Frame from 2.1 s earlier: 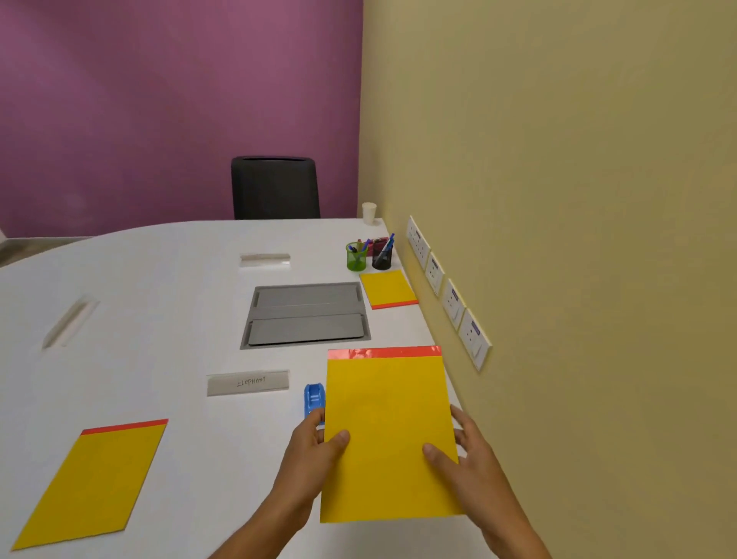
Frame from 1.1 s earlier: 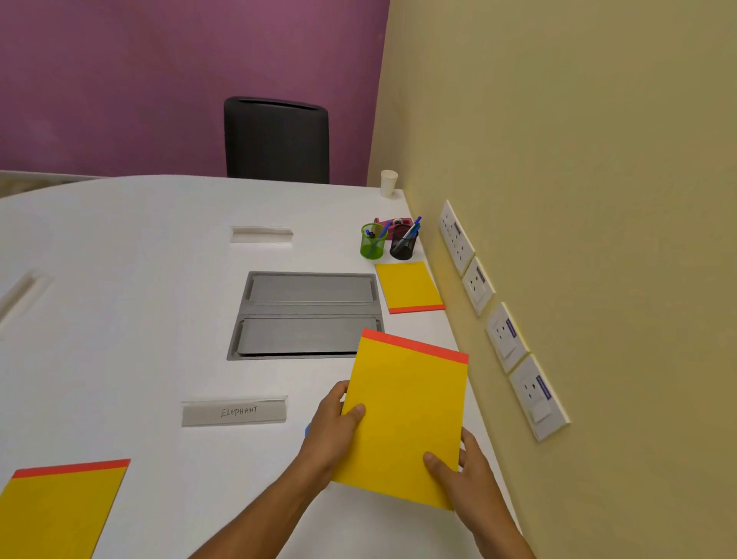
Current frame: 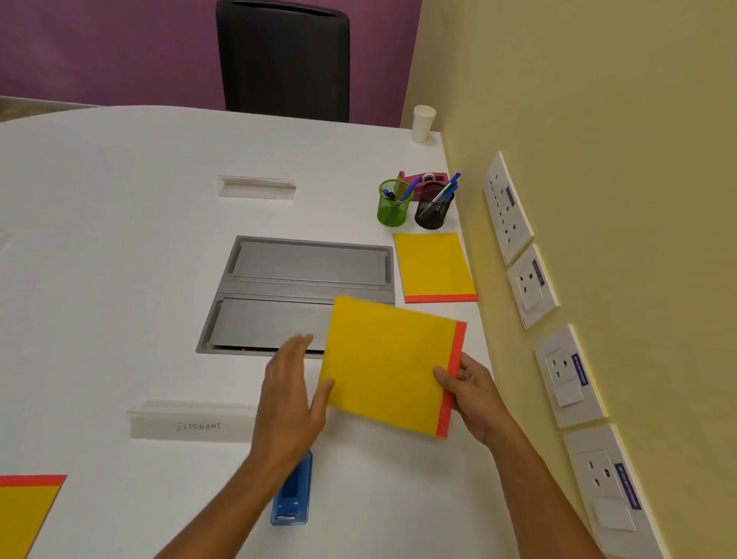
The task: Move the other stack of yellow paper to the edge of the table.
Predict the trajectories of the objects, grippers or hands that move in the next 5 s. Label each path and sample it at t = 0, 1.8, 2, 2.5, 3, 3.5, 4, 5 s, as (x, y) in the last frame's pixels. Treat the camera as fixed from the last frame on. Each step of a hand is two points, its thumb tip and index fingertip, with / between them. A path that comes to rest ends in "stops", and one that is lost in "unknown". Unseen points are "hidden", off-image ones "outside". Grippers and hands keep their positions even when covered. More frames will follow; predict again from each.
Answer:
yellow paper pad with red strip: (391, 365) (437, 265) stops
yellow paper pad with red strip: (23, 509) (23, 509) (23, 509) (23, 509) (23, 509) (23, 509) (23, 509) outside
blue tape dispenser: (293, 492) (382, 370) (399, 356) (442, 363) (445, 377) (435, 369) stops
left hand: (335, 388)/(311, 346) (387, 381)/(373, 345) (399, 371)/(391, 339) (428, 372)/(442, 348) (431, 394)/(445, 353) (351, 477)/(342, 431) (216, 548)/(190, 509) outside
right hand: (437, 365)/(434, 348) (458, 322)/(477, 320) (462, 365)/(477, 352) (449, 466)/(459, 439) (442, 464)/(450, 441) (418, 458)/(441, 423) (309, 469)/(342, 414) outside/(19, 479)

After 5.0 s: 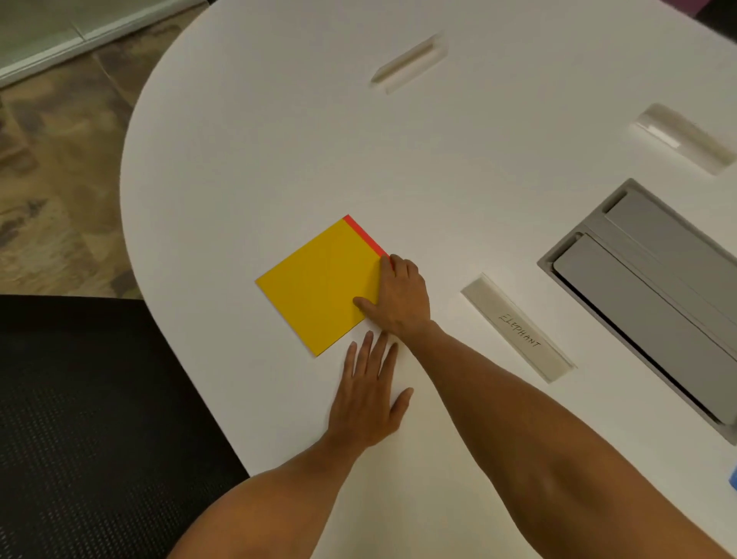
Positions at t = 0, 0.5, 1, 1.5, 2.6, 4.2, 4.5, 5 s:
yellow paper pad with red strip: (325, 284) (328, 283) (378, 278) (557, 302) outside outside outside outside
left hand: (408, 386)/(389, 344) (409, 389)/(390, 349) (404, 389)/(386, 350) (468, 418)/(470, 388) (653, 457)/(642, 401) stops
right hand: (353, 298)/(386, 258) (363, 294)/(391, 273) (435, 296)/(446, 277) (644, 373)/(662, 357) outside outside outside outside

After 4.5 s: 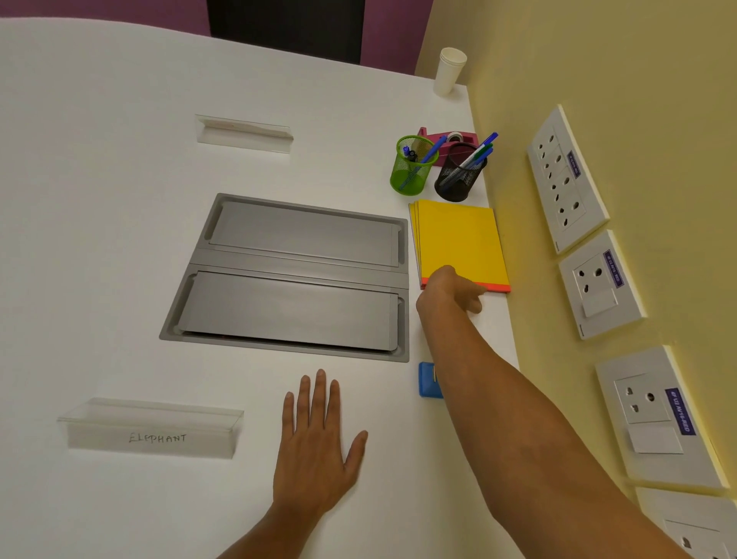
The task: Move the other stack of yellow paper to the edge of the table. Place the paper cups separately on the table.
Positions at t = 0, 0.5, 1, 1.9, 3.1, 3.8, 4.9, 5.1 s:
left hand: (362, 432)/(330, 386) (361, 430)/(331, 385) (361, 430)/(330, 386) (360, 429)/(330, 383) outside unknown
right hand: (438, 273)/(454, 278) (413, 272)/(425, 248) (418, 273)/(426, 252) (399, 292)/(412, 252) outside unknown

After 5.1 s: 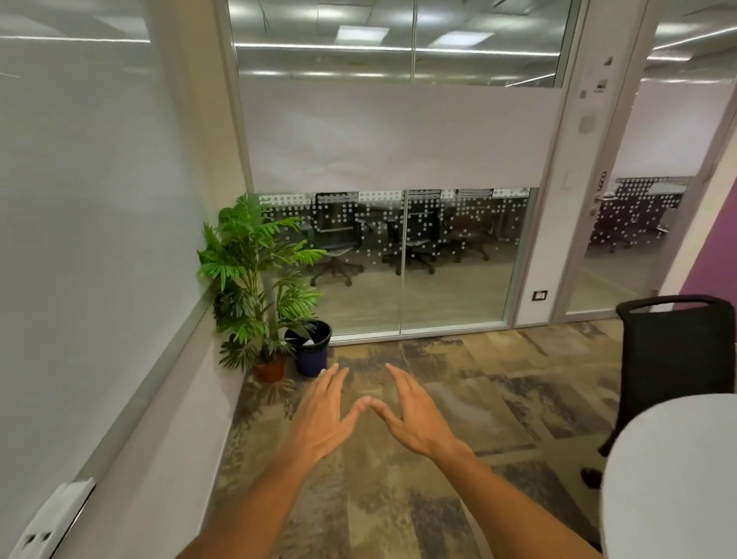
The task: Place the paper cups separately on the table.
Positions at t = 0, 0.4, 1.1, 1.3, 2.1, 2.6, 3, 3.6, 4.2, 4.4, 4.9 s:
left hand: (369, 387)/(347, 357) (384, 308)/(369, 292) (441, 238)/(434, 231) (463, 236)/(457, 230) (548, 226)/(546, 224) (613, 225)/(615, 222) (678, 226)/(680, 227) outside outside outside outside
right hand: (371, 390)/(388, 356) (388, 311)/(403, 293) (448, 242)/(463, 233) (478, 238)/(495, 231) (558, 228)/(580, 223) (628, 235)/(651, 233) (693, 239)/(719, 237) outside outside outside outside

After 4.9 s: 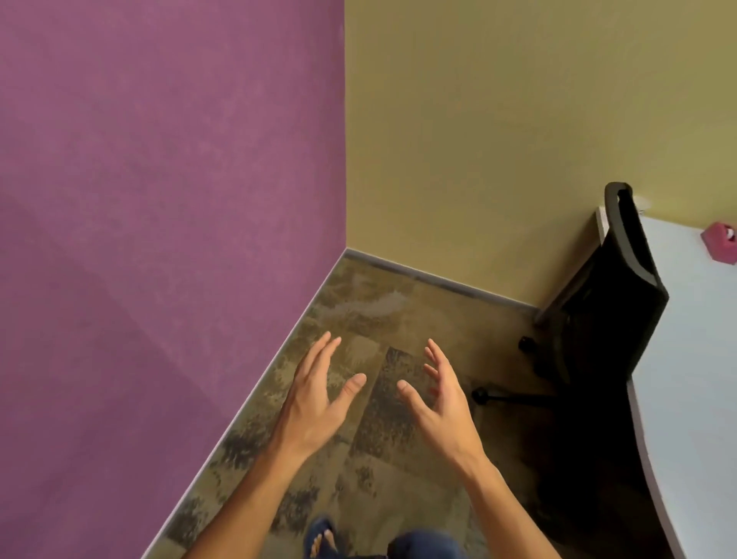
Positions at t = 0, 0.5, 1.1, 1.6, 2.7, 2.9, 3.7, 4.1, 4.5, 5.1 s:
stack of white paper cups: (631, 207) (631, 207) (631, 207) (631, 207) (633, 201) (632, 186) (576, 157) (560, 180) (542, 226) (560, 310)
left hand: (361, 374)/(338, 334) (428, 230)/(411, 216) (495, 171)/(487, 162) (534, 149)/(538, 138) (609, 173)/(619, 167) (609, 166)/(619, 161) (569, 156)/(597, 162) (556, 174)/(582, 187) (545, 218)/(567, 240) (574, 299)/(591, 327)
right hand: (399, 382)/(429, 337) (449, 240)/(470, 220) (507, 178)/(530, 166) (572, 151)/(602, 146) (620, 200)/(650, 202) (616, 185)/(651, 185) (561, 158)/(613, 150) (544, 181)/(596, 176) (525, 222)/(586, 224) (539, 299)/(607, 323)

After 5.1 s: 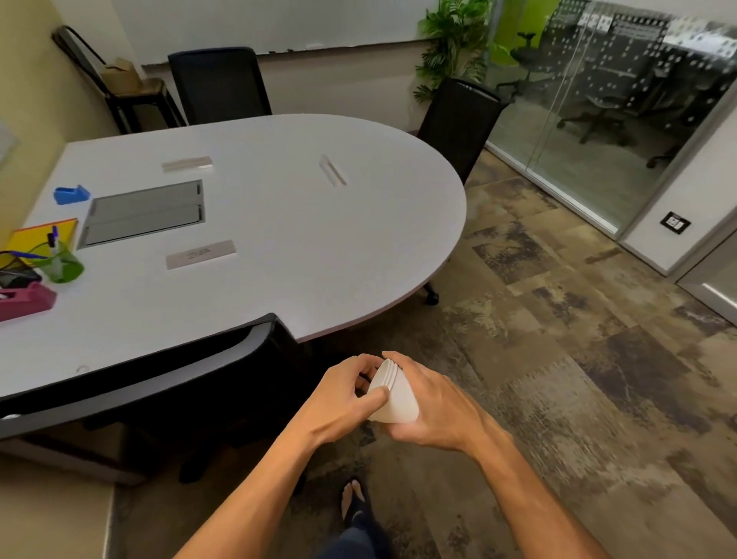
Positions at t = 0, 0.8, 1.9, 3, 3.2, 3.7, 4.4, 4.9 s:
stack of white paper cups: (393, 393) (414, 255) (329, 219) (267, 248) (266, 246) (289, 212) (416, 184) (500, 138)
white paper cup: hidden hidden (355, 196) (252, 236) (252, 237) (252, 237) (252, 237) hidden
white paper cup: hidden hidden hidden hidden hidden hidden (424, 197) (522, 173)
left hand: (390, 381)/(392, 358) (409, 248)/(411, 250) (337, 230)/(337, 228) (283, 250)/(280, 248) (281, 248)/(279, 247) (300, 215)/(297, 215) (422, 172)/(399, 173) (503, 135)/(476, 129)
right hand: (388, 424)/(386, 345) (414, 271)/(406, 239) (354, 205)/(345, 186) (258, 247)/(246, 228) (261, 250)/(248, 220) (299, 207)/(290, 211) (419, 204)/(417, 186) (517, 179)/(522, 167)

